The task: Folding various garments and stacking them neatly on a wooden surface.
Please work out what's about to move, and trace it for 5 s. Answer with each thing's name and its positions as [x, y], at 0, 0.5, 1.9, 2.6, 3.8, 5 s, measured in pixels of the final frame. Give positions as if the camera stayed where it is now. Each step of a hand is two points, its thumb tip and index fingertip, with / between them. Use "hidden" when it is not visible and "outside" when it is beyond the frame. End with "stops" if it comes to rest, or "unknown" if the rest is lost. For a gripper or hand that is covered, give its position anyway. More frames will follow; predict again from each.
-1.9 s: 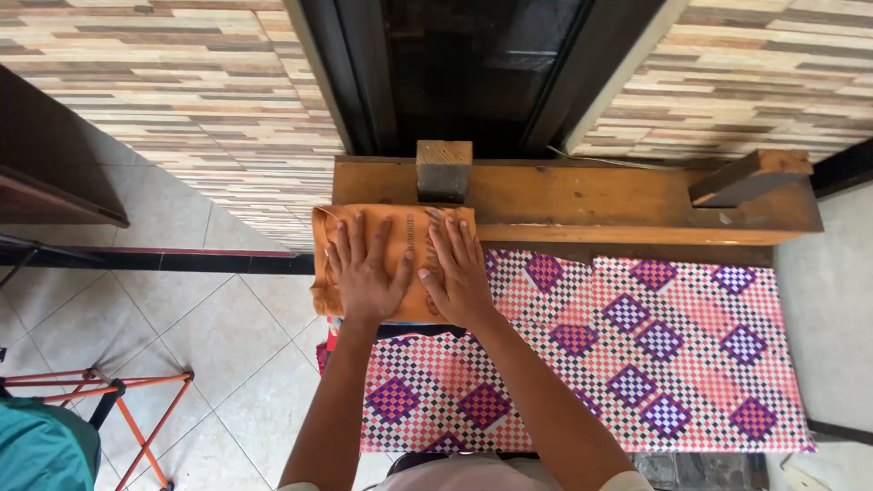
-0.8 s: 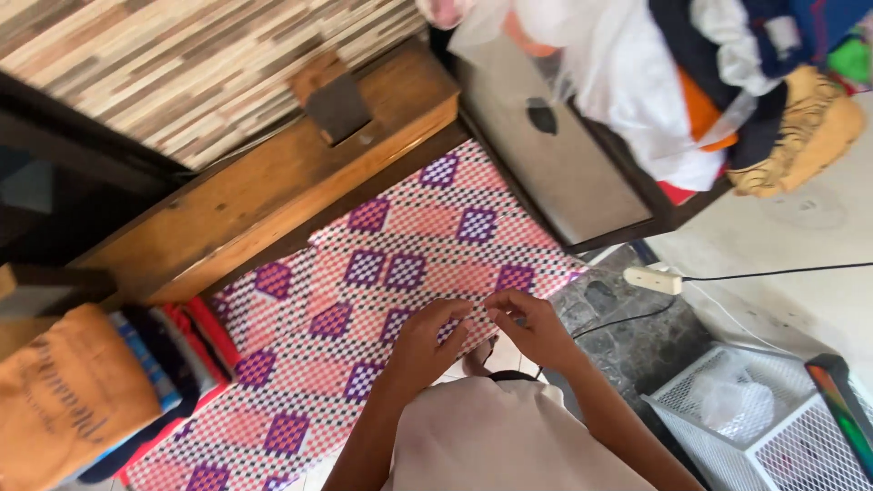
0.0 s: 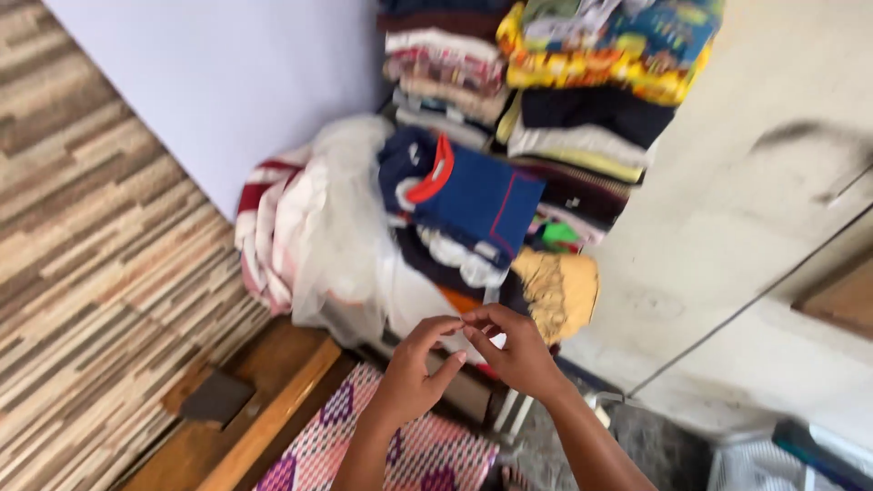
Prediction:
blue shirt with red collar and pale green sleeves: [475, 199] [478, 184] outside outside outside outside
left hand: [462, 352]/[467, 324] [479, 229]/[463, 232] outside outside outside outside
right hand: [466, 330]/[457, 319] [489, 215]/[488, 209] outside outside/[330, 488] [310, 467]/[318, 465] [343, 431]/[335, 457]

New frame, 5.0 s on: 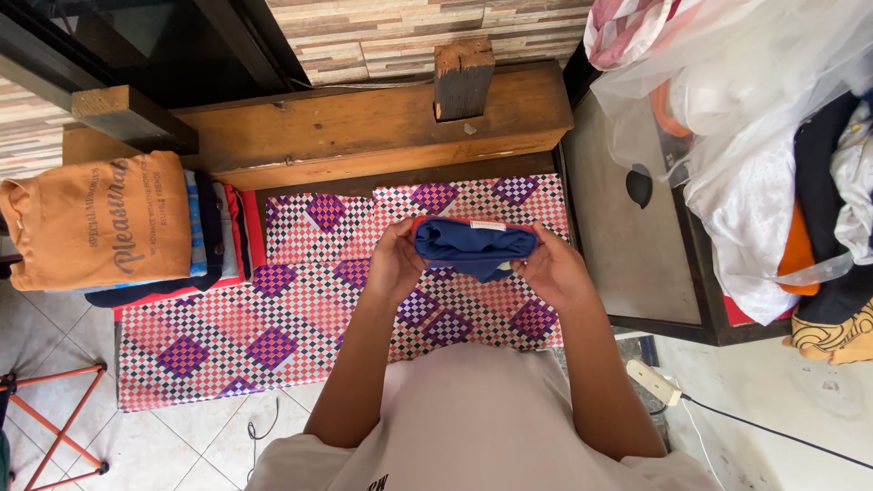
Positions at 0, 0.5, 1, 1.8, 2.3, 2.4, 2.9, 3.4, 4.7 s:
blue shirt with red collar and pale green sleeves: [475, 245] [475, 251] [462, 236] [471, 242] [454, 230] [455, 235] [457, 235] [467, 241] [472, 258]
left hand: [409, 220]/[424, 226] [415, 228]/[412, 213] [487, 262]/[493, 253] [460, 237]/[454, 233] [464, 252]/[474, 236] [466, 257]/[478, 244] [475, 249]/[477, 243] [466, 245]/[470, 244] [450, 236]/[431, 207]
right hand: [539, 221]/[520, 234] [541, 243]/[548, 234] [507, 232]/[488, 225] [515, 225]/[501, 232] [493, 244]/[489, 232] [496, 245]/[492, 238] [490, 244]/[491, 238] [508, 234]/[504, 228] [515, 236]/[508, 239]

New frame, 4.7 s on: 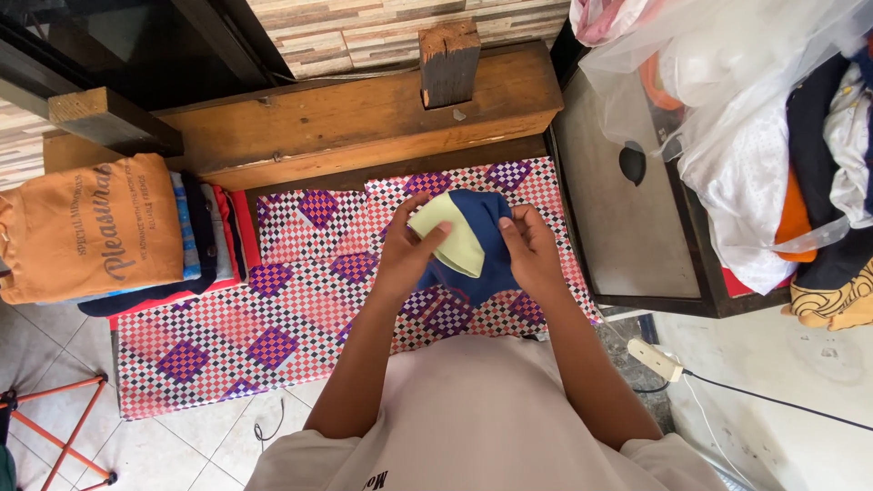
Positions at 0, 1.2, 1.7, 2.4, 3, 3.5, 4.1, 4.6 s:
blue shirt with red collar and pale green sleeves: [469, 245] [474, 248] [469, 246] [464, 251] [472, 242] [467, 246] [472, 255] [492, 234]
left hand: [445, 225]/[424, 197] [441, 211]/[453, 231] [482, 242]/[473, 224] [460, 224]/[456, 230] [468, 242]/[475, 227] [445, 225]/[449, 226] [464, 232]/[480, 219] [452, 245]/[444, 242]
right hand: [510, 220]/[504, 224] [510, 221]/[503, 242] [512, 245]/[485, 218] [497, 241]/[492, 242] [499, 225]/[517, 200] [515, 224]/[506, 225] [498, 234]/[498, 195] [584, 185]/[573, 195]

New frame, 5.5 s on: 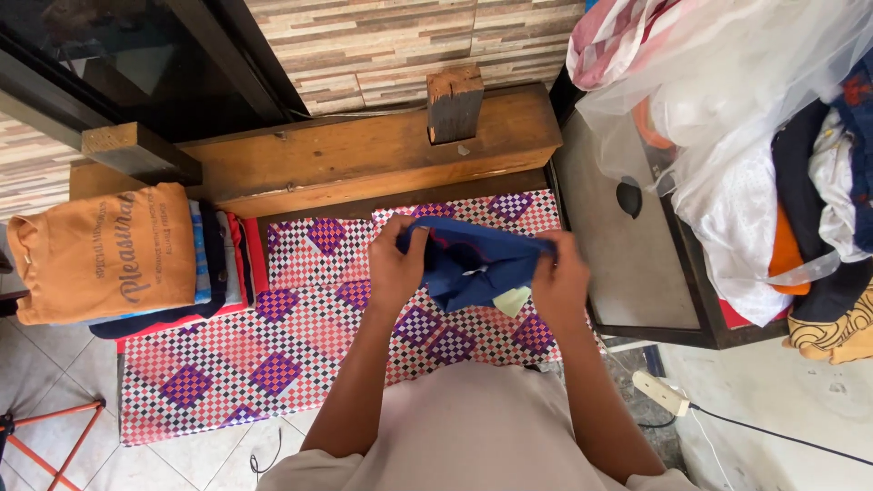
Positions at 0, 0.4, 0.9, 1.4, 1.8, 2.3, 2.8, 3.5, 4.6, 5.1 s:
blue shirt with red collar and pale green sleeves: [477, 262] [480, 278] [480, 271] [487, 274] [468, 279] [474, 254] [444, 286] [440, 288] [477, 287] [489, 280]
left hand: [423, 230]/[426, 228] [449, 265]/[451, 245] [453, 245]/[451, 241] [416, 250]/[417, 239] [465, 263]/[475, 249] [390, 226]/[398, 228] [431, 347]/[416, 346] [456, 265]/[454, 274] [456, 295]/[464, 290] [434, 260]/[433, 245]
right hand: [546, 255]/[540, 237] [515, 245]/[504, 233] [519, 266]/[523, 238] [575, 242]/[569, 221] [488, 267]/[479, 252] [555, 230]/[540, 223] [520, 333]/[520, 324] [507, 270]/[511, 257] [478, 273]/[485, 232] [529, 230]/[541, 246]

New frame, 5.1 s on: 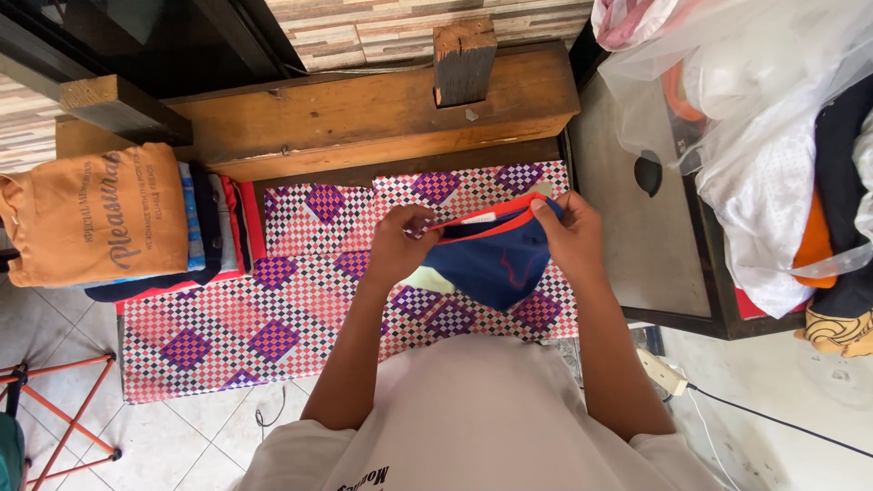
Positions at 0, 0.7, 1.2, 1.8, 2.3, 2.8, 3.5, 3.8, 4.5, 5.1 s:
blue shirt with red collar and pale green sleeves: [491, 255] [476, 235] [478, 256] [516, 200] [438, 236] [418, 234] [415, 239] [413, 236] [420, 251] [424, 260]
left hand: [434, 232]/[434, 216] [425, 225]/[430, 208] [420, 213]/[422, 237] [423, 184]/[437, 165] [398, 282]/[372, 251] [374, 287]/[374, 255] [405, 325]/[404, 307] [378, 304]/[382, 298] [406, 344]/[399, 315] [374, 211]/[352, 188]
right hand: [536, 203]/[548, 222] [545, 229]/[550, 223] [547, 218]/[540, 235] [561, 228]/[574, 229] [470, 288]/[477, 264] [492, 291]/[488, 289] [469, 303]/[483, 265] [494, 274]/[493, 267] [488, 320]/[484, 299] [464, 173]/[479, 162]

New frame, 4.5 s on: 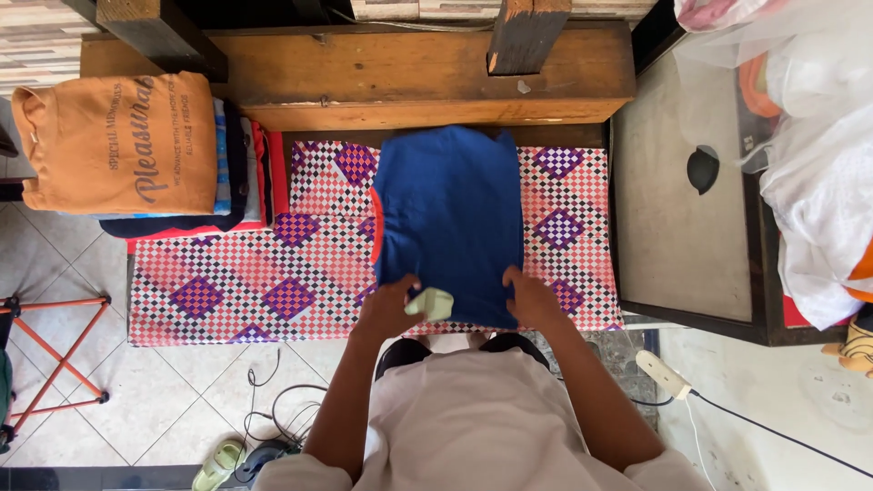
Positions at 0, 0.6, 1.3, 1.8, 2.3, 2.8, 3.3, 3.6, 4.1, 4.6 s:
left hand: [424, 317]/[419, 288] [404, 178]/[385, 151] [393, 179]/[396, 174] [392, 154]/[396, 132] [452, 256]/[442, 218] [433, 235]/[426, 204] [403, 328]/[415, 287] [401, 296]/[408, 294] [389, 236]/[382, 234] [384, 285]/[381, 282]
right hand: [507, 304]/[506, 282] [504, 149]/[520, 140] [517, 180]/[510, 168] [524, 153]/[523, 161] [468, 241]/[478, 208] [470, 237]/[482, 200] [510, 316]/[501, 294] [509, 306]/[508, 299] [517, 222]/[536, 215] [521, 277]/[530, 254]

